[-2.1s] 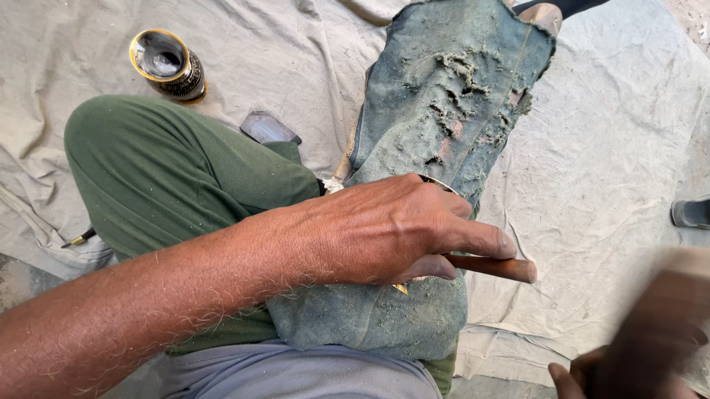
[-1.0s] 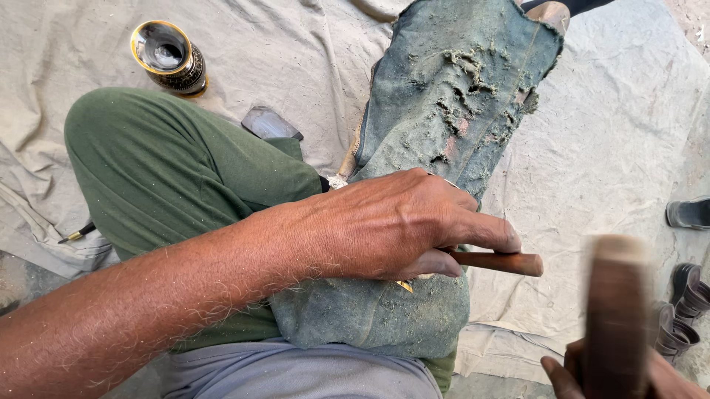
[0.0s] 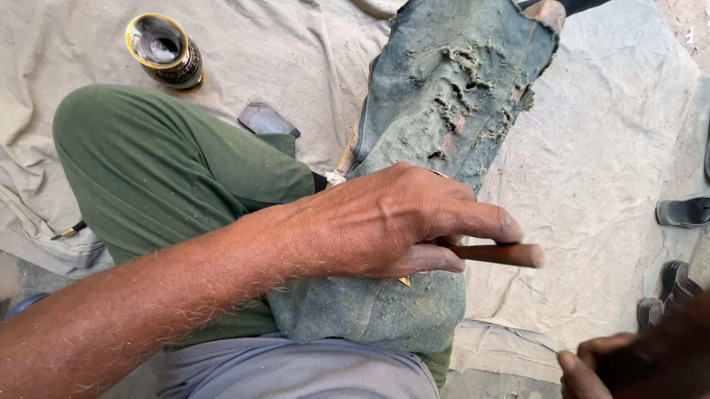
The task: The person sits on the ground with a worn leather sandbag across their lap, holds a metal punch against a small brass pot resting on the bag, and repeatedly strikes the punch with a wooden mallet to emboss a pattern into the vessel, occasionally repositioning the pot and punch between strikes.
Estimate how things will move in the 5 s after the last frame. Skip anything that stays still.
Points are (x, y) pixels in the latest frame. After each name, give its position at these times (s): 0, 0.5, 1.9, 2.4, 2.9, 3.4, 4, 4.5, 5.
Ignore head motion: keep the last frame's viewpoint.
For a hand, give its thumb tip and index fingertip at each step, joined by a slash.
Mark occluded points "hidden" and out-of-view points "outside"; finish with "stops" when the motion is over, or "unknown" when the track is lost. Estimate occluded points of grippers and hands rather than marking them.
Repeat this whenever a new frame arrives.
wooden-handled metal punch: (484, 254) (492, 238) (473, 226) (474, 226) (475, 230) (480, 226) (481, 227) (484, 230) (480, 226)
dark wooden mallet stick: (666, 352) (653, 375) (567, 229) (645, 245) (554, 228) (653, 267) (646, 321) (655, 285) (664, 276)
left hand: (457, 281)/(519, 236) (473, 265)/(524, 218) (454, 255)/(499, 210) (449, 249)/(491, 211) (449, 251)/(499, 208) (459, 255)/(511, 198) (461, 248)/(500, 209) (463, 252)/(509, 212) (460, 252)/(513, 201)
right hand: (576, 348)/(589, 337) (575, 336)/(589, 319) (556, 279)/(575, 249) (544, 271)/(572, 232) (550, 285)/(567, 248) (576, 297)/(592, 272) (584, 308)/(602, 282) (579, 314)/(603, 285) (580, 309)/(595, 298)

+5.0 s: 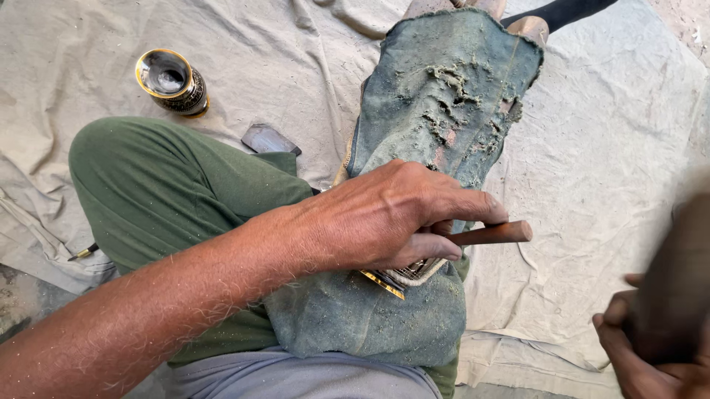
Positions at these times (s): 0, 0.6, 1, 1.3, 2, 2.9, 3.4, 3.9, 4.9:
wooden-handled metal punch: (475, 237) (472, 235) (473, 227) (475, 229) (481, 238) (484, 242) (480, 237) (471, 229) (466, 208)
dark wooden mallet stick: (677, 283) (659, 291) (683, 274) (635, 277) (613, 293) (659, 302) (643, 383) (625, 283) (632, 182)
left hand: (457, 263)/(506, 211) (455, 254)/(499, 213) (451, 249)/(492, 209) (459, 254)/(496, 211) (457, 265)/(510, 222) (461, 271)/(526, 229) (459, 264)/(507, 219) (462, 251)/(504, 208) (451, 238)/(489, 190)
right hand: (591, 318)/(606, 307) (552, 315)/(586, 293) (591, 321)/(604, 290) (592, 325)/(605, 292) (593, 334)/(617, 305) (582, 340)/(611, 317) (563, 333)/(602, 330) (597, 330)/(632, 310) (549, 274)/(587, 246)

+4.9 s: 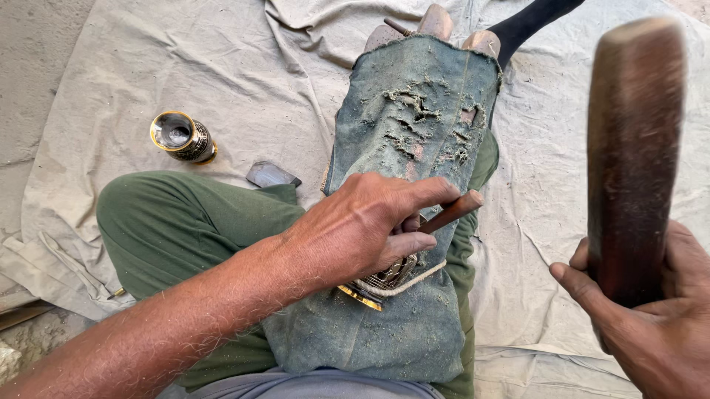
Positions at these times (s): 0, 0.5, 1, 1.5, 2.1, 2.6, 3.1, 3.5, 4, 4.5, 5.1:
wooden-handled metal punch: (444, 217) (446, 223) (446, 225) (447, 224) (450, 223) (454, 223) (450, 224) (428, 255) (426, 249) (429, 250) (434, 256)
dark wooden mallet stick: (632, 172) (543, 209) (554, 188) (584, 184) (569, 235) (643, 229) (672, 326) (625, 310) (541, 286) (528, 297) (531, 289)
left hand: (434, 249)/(463, 197) (435, 250)/(461, 205) (439, 255)/(472, 199) (435, 254)/(469, 204) (435, 254)/(476, 198) (440, 255)/(477, 193) (442, 256)/(468, 195) (426, 283)/(446, 240) (419, 278)/(444, 237) (409, 275)/(433, 228) (419, 276)/(456, 241)
right hand: (561, 278)/(598, 244) (547, 282)/(564, 217) (547, 271)/(576, 206) (553, 262)/(594, 201) (583, 311)/(603, 257) (596, 311)/(621, 263) (593, 330)/(623, 314) (518, 332)/(548, 314) (530, 349)/(576, 280) (528, 336)/(578, 276) (528, 340)/(566, 275)

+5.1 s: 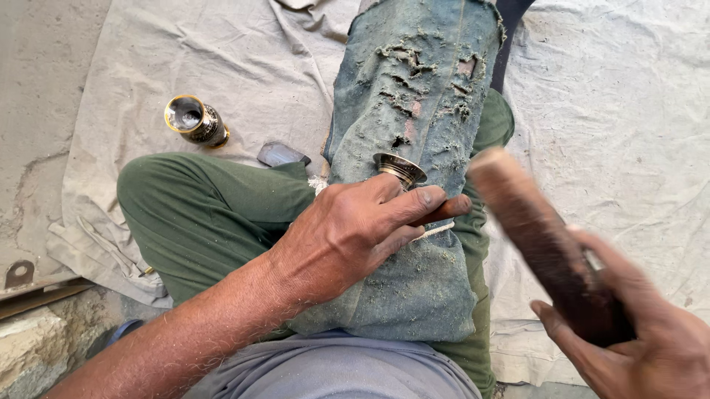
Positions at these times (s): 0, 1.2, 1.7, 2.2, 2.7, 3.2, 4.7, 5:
wooden-handled metal punch: (437, 213) (449, 217) (412, 190) (442, 204) (450, 213) (455, 219) (435, 192) (440, 195)
dark wooden mallet stick: (548, 249) (642, 278) (640, 268) (578, 249) (658, 267) (619, 278) (650, 250) (668, 216)
left hand: (423, 235)/(457, 194) (430, 236)/(460, 196) (413, 225)/(425, 172) (430, 237)/(470, 185) (442, 235)/(462, 200) (434, 237)/(470, 196) (426, 224)/(445, 172) (429, 227)/(451, 169)
right hand: (546, 303)/(584, 232) (546, 322)/(602, 286) (549, 312)/(598, 249) (562, 311)/(597, 250) (558, 312)/(599, 276) (559, 322)/(586, 289) (560, 287)/(594, 255) (584, 289)/(595, 235)

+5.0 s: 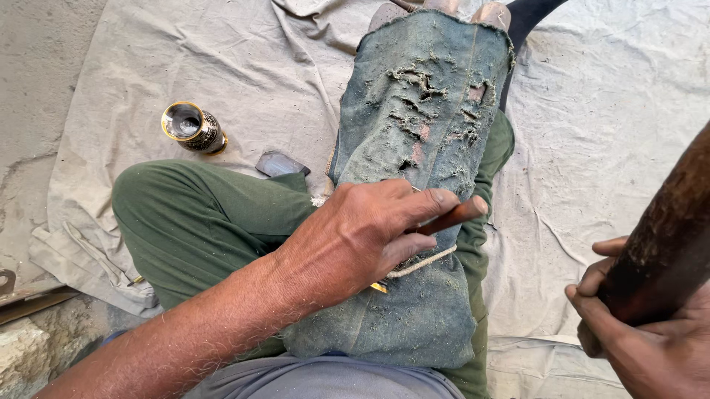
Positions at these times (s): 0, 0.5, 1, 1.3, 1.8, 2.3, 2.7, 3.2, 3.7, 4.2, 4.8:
wooden-handled metal punch: (446, 219) (450, 231) (451, 229) (455, 232) (451, 227) (454, 231) (452, 229) (334, 231) (359, 258) (363, 228) (438, 233)
dark wooden mallet stick: (663, 244) (662, 262) (627, 239) (650, 243) (654, 307) (647, 302) (655, 271) (480, 296) hidden hidden (701, 301)
left hand: (433, 251)/(458, 195) (434, 256)/(465, 208) (435, 256)/(464, 207) (445, 256)/(472, 207) (435, 252)/(463, 206) (441, 257)/(471, 215) (443, 251)/(472, 210) (348, 261)/(341, 209) (358, 284)/(361, 240) (370, 262)/(370, 209) (435, 262)/(456, 213)
right hand: (579, 312)/(592, 259) (579, 300)/(596, 279) (581, 308)/(604, 264) (577, 301)/(591, 276) (578, 300)/(607, 276) (568, 323)/(576, 285) (575, 323)/(586, 288) (487, 340)/(499, 324) (436, 270)/(445, 220) (478, 353)/(495, 295) (584, 345)/(625, 311)

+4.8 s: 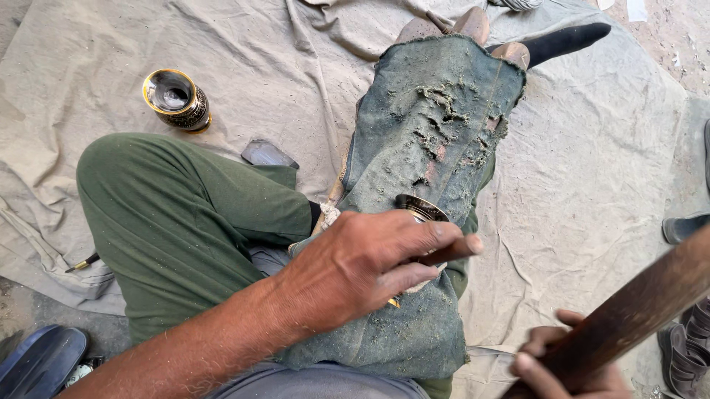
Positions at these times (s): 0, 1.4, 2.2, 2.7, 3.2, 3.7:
wooden-handled metal punch: (446, 253) (462, 255) (459, 258) (449, 235) (454, 243) (455, 247)
dark wooden mallet stick: (621, 324) (671, 347) (587, 293) (677, 296) (599, 269) (589, 277)
left hand: (439, 279)/(468, 236) (443, 287)/(484, 230) (438, 287)/(473, 238) (437, 269)/(474, 217) (439, 273)/(467, 218) (443, 275)/(470, 227)
right hand: (527, 356)/(562, 328) (588, 343)/(615, 355) (584, 344)/(610, 350) (583, 342)/(609, 344) (588, 333)/(606, 317) (583, 341)/(595, 339)

